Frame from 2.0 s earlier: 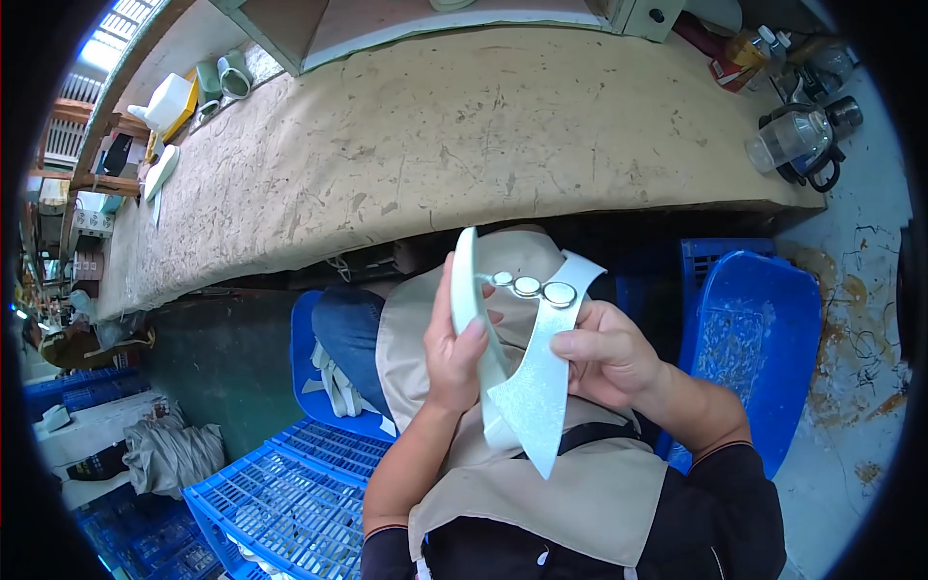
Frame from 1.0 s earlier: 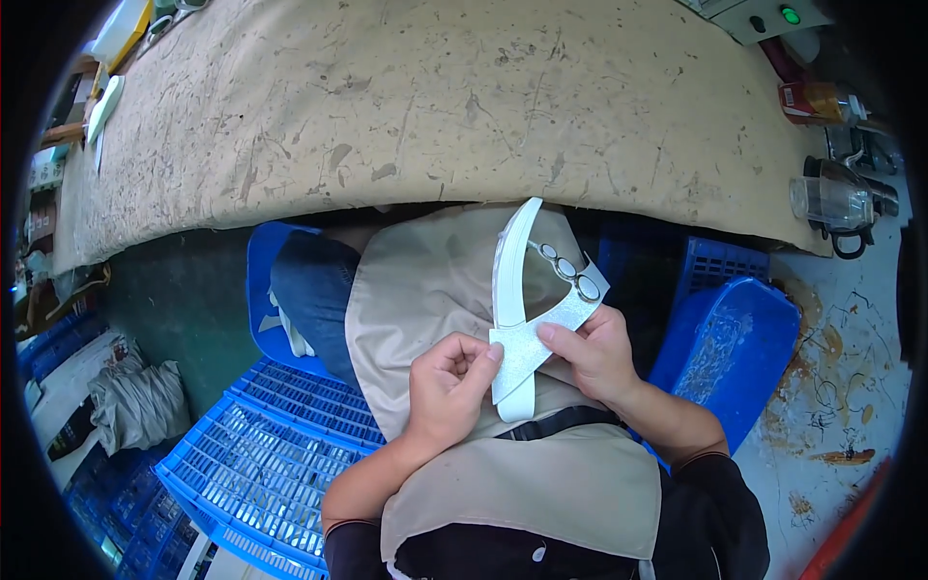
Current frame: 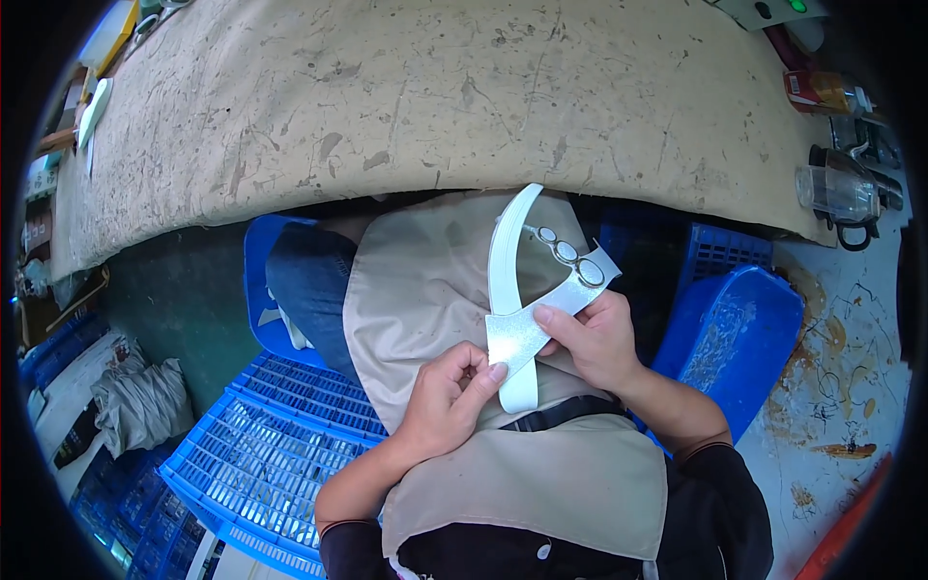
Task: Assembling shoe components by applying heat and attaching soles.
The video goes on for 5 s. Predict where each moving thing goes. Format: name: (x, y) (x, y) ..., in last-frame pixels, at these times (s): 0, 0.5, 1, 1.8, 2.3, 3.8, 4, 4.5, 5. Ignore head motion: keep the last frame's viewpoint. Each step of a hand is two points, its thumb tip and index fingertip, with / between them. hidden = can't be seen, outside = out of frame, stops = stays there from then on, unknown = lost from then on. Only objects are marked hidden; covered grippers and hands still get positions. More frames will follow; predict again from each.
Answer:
white sandal with three round ornaments: (519, 304) (539, 290) (529, 262) (513, 299) (511, 303) (499, 299) (498, 296) (505, 293) (505, 293)
left hand: (499, 371)/(490, 382) (527, 304)/(521, 280) (472, 320)/(454, 293) (507, 368)/(505, 334) (485, 328)/(499, 322) (492, 338)/(497, 328) (490, 336)/(497, 328) (494, 316)/(496, 302) (484, 316)/(491, 306)
right hand: (544, 316)/(536, 307) (578, 281)/(568, 261) (639, 266)/(623, 254) (547, 345)/(542, 342) (536, 346)/(536, 349) (530, 377)/(534, 386) (532, 374)/(535, 379) (528, 328)/(528, 327) (517, 333)/(528, 314)

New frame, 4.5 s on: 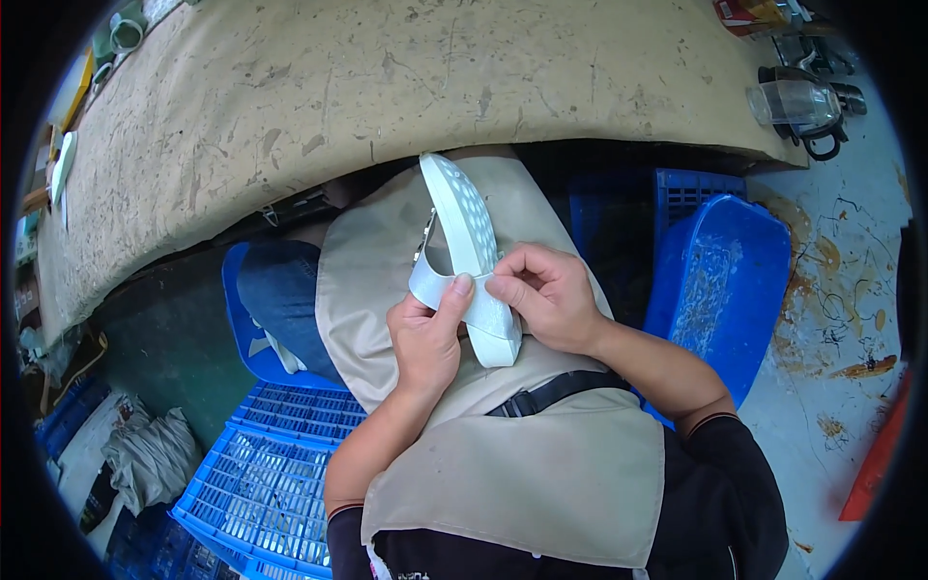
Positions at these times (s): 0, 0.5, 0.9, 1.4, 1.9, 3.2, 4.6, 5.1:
white sandal with three round ornaments: (467, 261) (469, 263) (460, 263) (444, 267) (410, 329) (408, 350) (430, 338) (333, 204)
left hand: (459, 286)/(462, 274) (450, 289)/(458, 279) (437, 289)/(453, 280) (449, 308)/(447, 295) (327, 302)/(316, 267) (364, 351)/(348, 338) (459, 353)/(423, 316) (332, 225)/(354, 180)
right hand: (495, 292)/(496, 291) (489, 303)/(498, 283) (486, 341)/(490, 279) (486, 345)/(491, 277) (490, 366)/(465, 310) (481, 361)/(452, 268) (482, 330)/(490, 323) (417, 270)/(401, 235)

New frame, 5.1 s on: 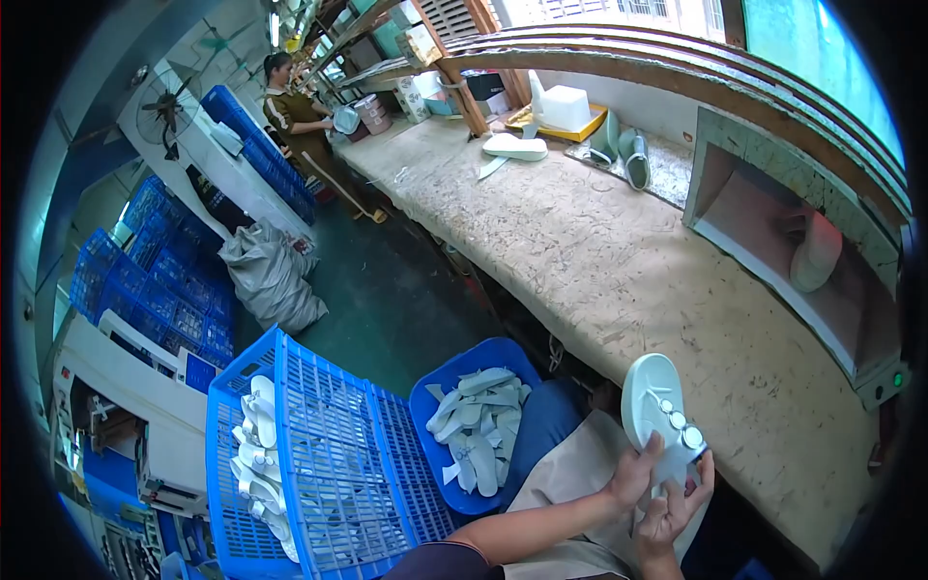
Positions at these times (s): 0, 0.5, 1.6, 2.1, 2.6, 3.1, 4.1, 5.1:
white sandal with three round ornaments: (661, 428) (476, 404) hidden hidden hidden hidden hidden hidden
white sandal with three round ornaments: hidden hidden (823, 250) (836, 268) (831, 343) (829, 363) (849, 436) (849, 436)
white dimpled sandal sole with loose strap: hidden hidden hidden hidden (821, 282) (820, 312) (829, 318) (812, 246)
left hand: (655, 435)/(668, 426) (451, 439)/(499, 407) (697, 380)/(702, 360) (695, 376)/(699, 362) (716, 423)/(717, 385) (793, 336)/(802, 289) (826, 299)/(822, 308) (810, 253)/(799, 243)
right hand: (660, 486)/(668, 468) (574, 496)/(579, 472) (839, 242)/(834, 242) (852, 253)/(846, 245) (843, 352)/(840, 341) (840, 380)/(843, 377) (845, 331)/(828, 330) (826, 235)/(823, 239)

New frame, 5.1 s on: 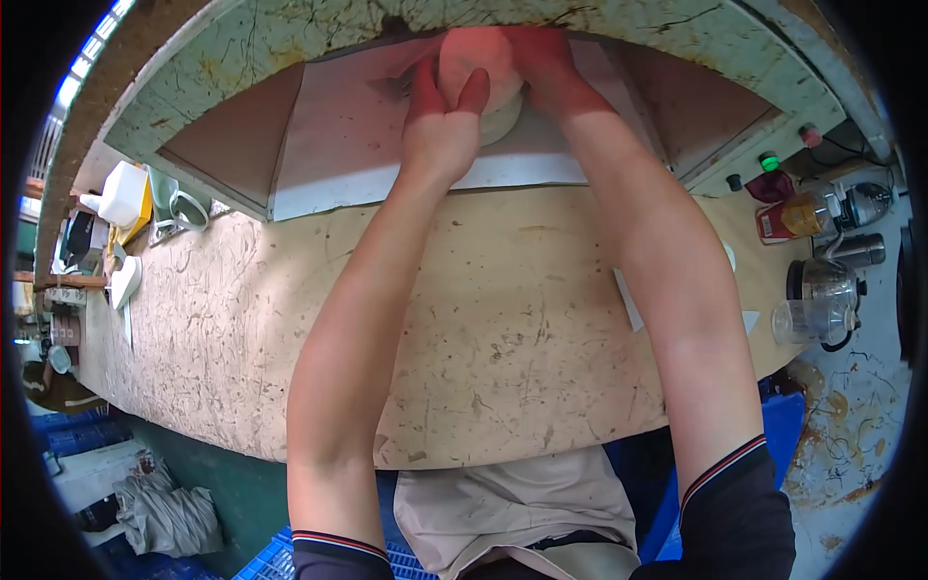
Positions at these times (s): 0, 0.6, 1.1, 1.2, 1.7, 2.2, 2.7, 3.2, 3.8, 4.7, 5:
white sandal with three round ornaments: (728, 261) (728, 261) (708, 337) (697, 348) (446, 579) (472, 575) (465, 566) (452, 563) (451, 555) (535, 536) (533, 511)
left hand: (477, 79)/(452, 73) (471, 80)/(442, 61) (451, 182)/(431, 158) (479, 353)/(468, 305) (368, 574)/(377, 552) (461, 571)/(452, 557) (448, 566)/(441, 550) (420, 565)/(419, 547) (417, 561)/(422, 543) (536, 528)/(499, 474) (510, 501)/(502, 472)
right hand: (500, 27)/(500, 34) (548, 69)/(546, 68) (712, 255)/(725, 240) (717, 270)/(717, 255) (547, 518)/(546, 492) (495, 572)/(493, 575) (488, 575)/(487, 578) outside (463, 579)/(460, 576) (567, 541)/(554, 542) (564, 505)/(556, 505)

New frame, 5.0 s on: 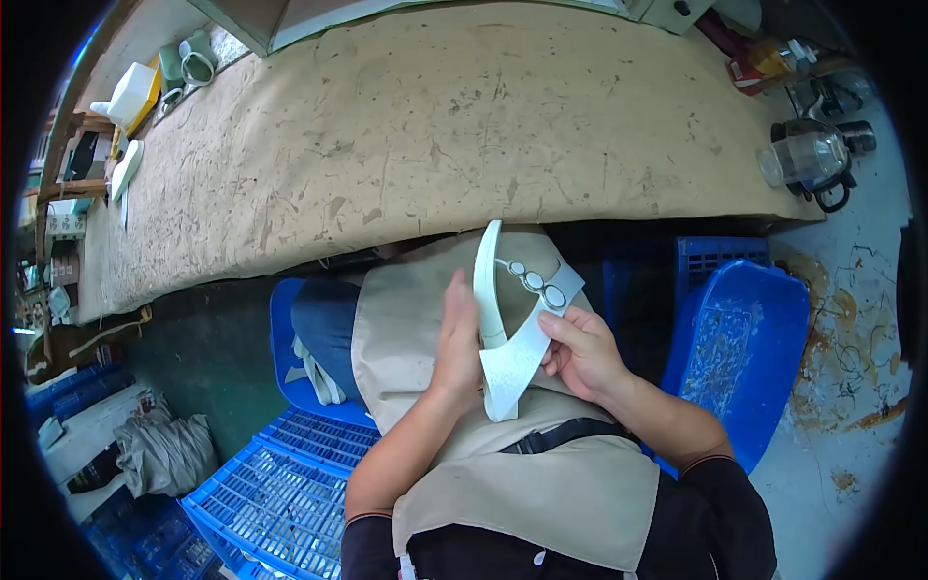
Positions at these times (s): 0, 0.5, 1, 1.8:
left hand: (480, 309)/(473, 285) (475, 359)/(478, 362) (478, 351)/(481, 358) (478, 378)/(477, 390)
right hand: (545, 321)/(536, 324) (522, 337)/(519, 326) stops

